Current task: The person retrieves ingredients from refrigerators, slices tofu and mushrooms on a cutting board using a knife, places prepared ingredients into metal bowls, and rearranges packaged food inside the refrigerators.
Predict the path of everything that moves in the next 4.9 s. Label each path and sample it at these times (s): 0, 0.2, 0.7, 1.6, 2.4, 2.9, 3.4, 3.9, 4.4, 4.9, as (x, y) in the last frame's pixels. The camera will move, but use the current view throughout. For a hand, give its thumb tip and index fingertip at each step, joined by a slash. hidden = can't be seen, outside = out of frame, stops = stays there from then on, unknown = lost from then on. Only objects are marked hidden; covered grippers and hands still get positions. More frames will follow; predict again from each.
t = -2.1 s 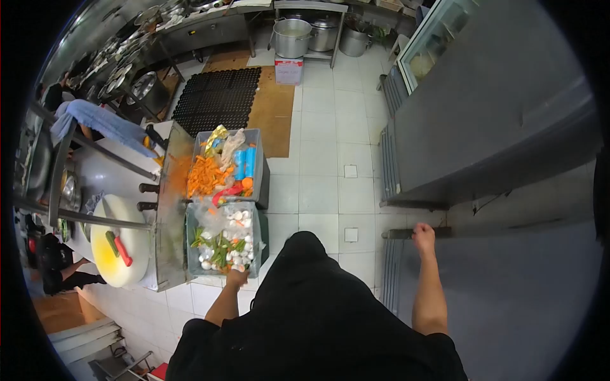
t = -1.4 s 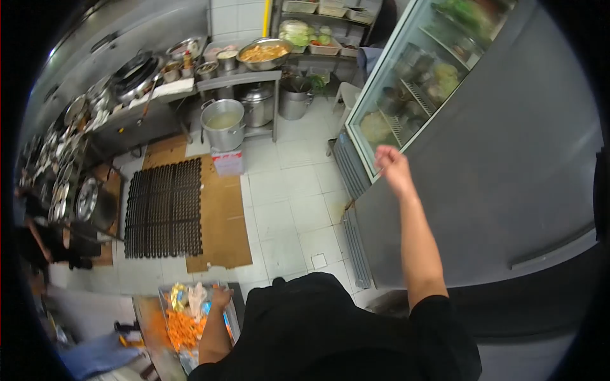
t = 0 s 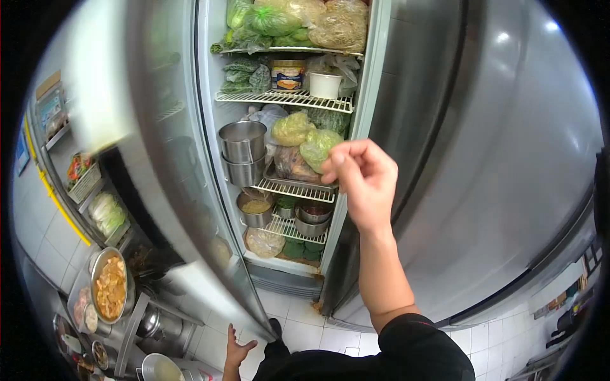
clear bag of bean sprouts: (340, 29) (340, 29) (336, 25) (284, 80) (291, 74) (291, 75) (292, 77) (366, 100) hidden hidden
white block of tofu sheets: hidden hidden hidden (323, 35) (323, 35) (321, 19) (297, 26) (331, 222) outside hidden
large clear plastic bag: hidden hidden hidden hidden (338, 37) (334, 19) (318, 23) (321, 214) (467, 361) outside
left hand: (252, 338)/(236, 330) (228, 337)/(216, 329) (202, 317)/(200, 322) (258, 162)/(255, 145) (296, 95)/(293, 78) (297, 96)/(293, 77) (298, 97)/(294, 78) (298, 205)/(334, 207) (494, 366)/(489, 370) outside
right hand: (334, 153)/(332, 153) (313, 85)/(329, 71) (341, 19)/(350, 15) (290, 76)/(304, 62) (343, 28)/(342, 27) (341, 23)/(343, 17) (338, 10)/(347, 7) (364, 253)/(372, 240) outside unknown

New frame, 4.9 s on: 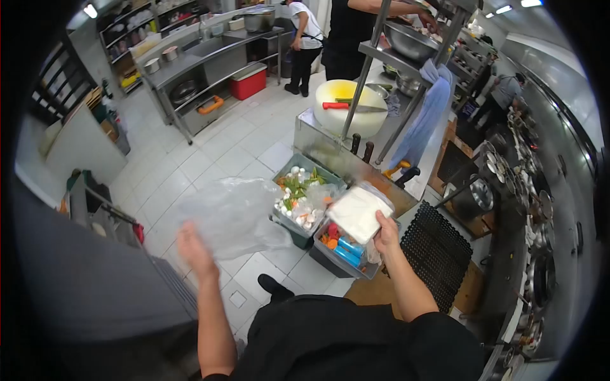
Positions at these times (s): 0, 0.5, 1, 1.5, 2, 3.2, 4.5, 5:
white block of tofu sheets: (359, 214) (338, 186) (308, 83) (345, 91) (347, 83) (344, 64) (344, 72) (344, 72)
large clear plastic bag: (232, 217) (301, 196) (309, 196) stops
clear plastic tofu wrapper: (361, 212) (336, 176) (303, 75) (340, 86) (343, 78) (344, 61) (335, 72) (333, 79)
left hand: (188, 225)/(193, 223) (270, 168)/(272, 179) (173, 167)/(169, 170) (197, 160)/(197, 166) (220, 100)/(220, 102) (342, 58)/(345, 59) (344, 72)/(344, 76) (336, 72)/(339, 75)
right hand: (379, 211)/(374, 206) (344, 177)/(347, 177) (313, 74)/(315, 75) (338, 89)/(338, 96) (350, 77)/(351, 79) (357, 96)/(363, 96) (336, 74)/(337, 77) (329, 86)/(328, 91)

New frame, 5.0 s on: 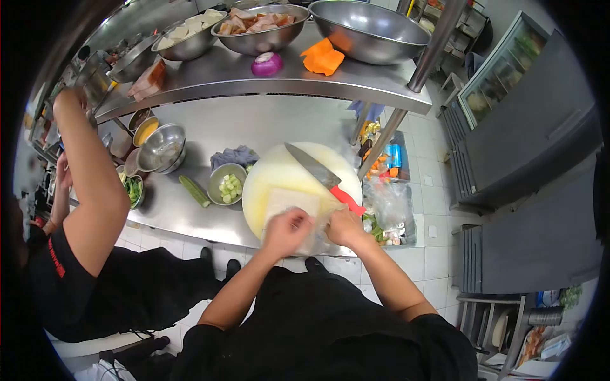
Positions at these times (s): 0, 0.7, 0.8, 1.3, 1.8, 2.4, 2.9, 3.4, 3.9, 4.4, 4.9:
white block of tofu sheets: (291, 211) (298, 208) (295, 203) (310, 225) (308, 200) (297, 203) (293, 206) stops
clear plastic tofu wrapper: (313, 227) (299, 214) (287, 211) (287, 197) (401, 142) hidden hidden hidden hidden hidden hidden
red-handled kitchen knife: (321, 174) (321, 174) (321, 174) (321, 174) (321, 174) (338, 170) (322, 192) (312, 195) (312, 198) (295, 191) (299, 207)
left hand: (310, 222)/(306, 216) (253, 179)/(268, 190) (231, 170)/(249, 177) (297, 186)/(307, 194) (321, 226)/(299, 192) (295, 217)/(288, 197) (300, 210)/(286, 187) (296, 203)/(288, 186) (291, 206)/(282, 190) (291, 209)/(284, 194) (284, 215)/(277, 201)
right hand: (327, 227)/(332, 224) (304, 226)/(307, 203) (306, 220)/(311, 199) (300, 230)/(302, 201) (418, 159)/(423, 161) (358, 202)/(357, 186) (349, 216)/(356, 212) (339, 216)/(341, 211) (340, 220)/(347, 214) (318, 209)/(324, 204) (323, 230)/(329, 224)

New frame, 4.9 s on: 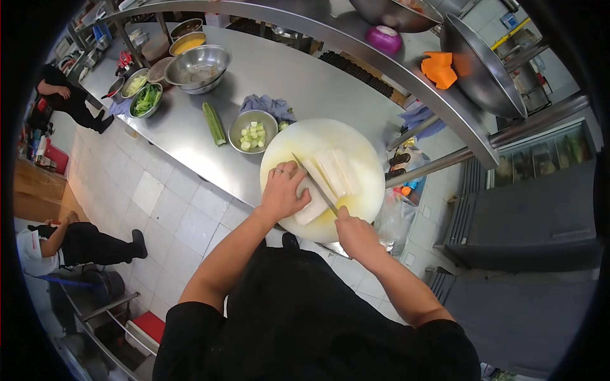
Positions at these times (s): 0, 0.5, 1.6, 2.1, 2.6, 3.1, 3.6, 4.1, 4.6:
white block of tofu sheets: (320, 186) (320, 186) (320, 186) (320, 186) (328, 176) (345, 170) (311, 182) (292, 172) (278, 192)
red-handled kitchen knife: (319, 189) (321, 203) (296, 182) (371, 203) (377, 195) (365, 216) (334, 201) (364, 177) (364, 171)
left hand: (305, 192)/(305, 174) (295, 194)/(293, 176) (289, 196)/(285, 180) (299, 203)/(281, 192) (337, 173)/(300, 166) (360, 180)/(325, 153) (318, 164)/(306, 155) (294, 169)/(299, 159) (281, 192)/(288, 182)
right hand: (338, 223)/(346, 220) (343, 236)/(352, 233) (314, 212)/(322, 212) (379, 223)/(379, 226) (392, 217)/(394, 217) (368, 222)/(367, 226) (355, 224)/(355, 216) (379, 215)/(382, 200) (320, 177)/(334, 171)

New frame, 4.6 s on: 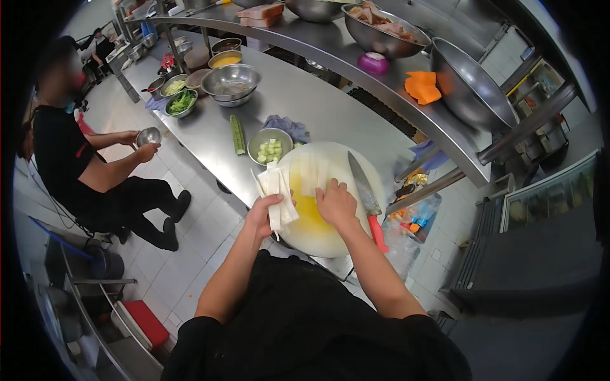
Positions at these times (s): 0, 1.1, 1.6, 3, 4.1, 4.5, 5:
white block of tofu sheets: (277, 196) (260, 225) (244, 233) (69, 291) (67, 184) (74, 169) (80, 124)
left hand: (281, 197)/(289, 192) (261, 228)/(266, 214) (241, 236)/(248, 223) (59, 294)/(63, 284) (57, 180)/(64, 177) (65, 163)/(71, 161) (74, 117)/(79, 116)
right hand: (320, 192)/(335, 189) (301, 174)/(317, 169) (257, 215)/(264, 212) (59, 303)/(55, 293) (79, 182)/(84, 179) (78, 138)/(82, 136) (94, 69)/(98, 58)

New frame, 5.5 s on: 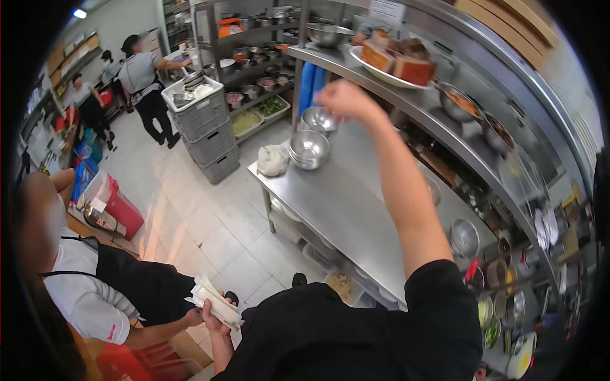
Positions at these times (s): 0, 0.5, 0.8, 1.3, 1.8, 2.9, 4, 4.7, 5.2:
white block of tofu sheets: (216, 303) (221, 241) (228, 195) (266, 152) (335, 168) (371, 219) stops
steel mixing bowl: (319, 121) (319, 121) (320, 119) (315, 108) (336, 179) (370, 220) stops
steel mixing bowl: (309, 148) (309, 148) (309, 148) (309, 148) (309, 148) (309, 148) (289, 148) (264, 124) (261, 105)
left hand: (205, 299)/(220, 293) (212, 229)/(228, 229) (222, 179)/(236, 184) (259, 131)/(271, 139) (336, 143)/(339, 146) (292, 134)/(289, 131) (269, 117)/(268, 116) (257, 39)/(257, 36) (254, 19)/(253, 17)
right hand: (318, 98)/(326, 108) (328, 125)/(344, 131) (333, 126)/(338, 127) (325, 105)/(324, 96) (338, 193)/(350, 185) (319, 308)/(325, 307) (290, 142)/(295, 141) (266, 115)/(271, 114) (260, 96)/(270, 98)

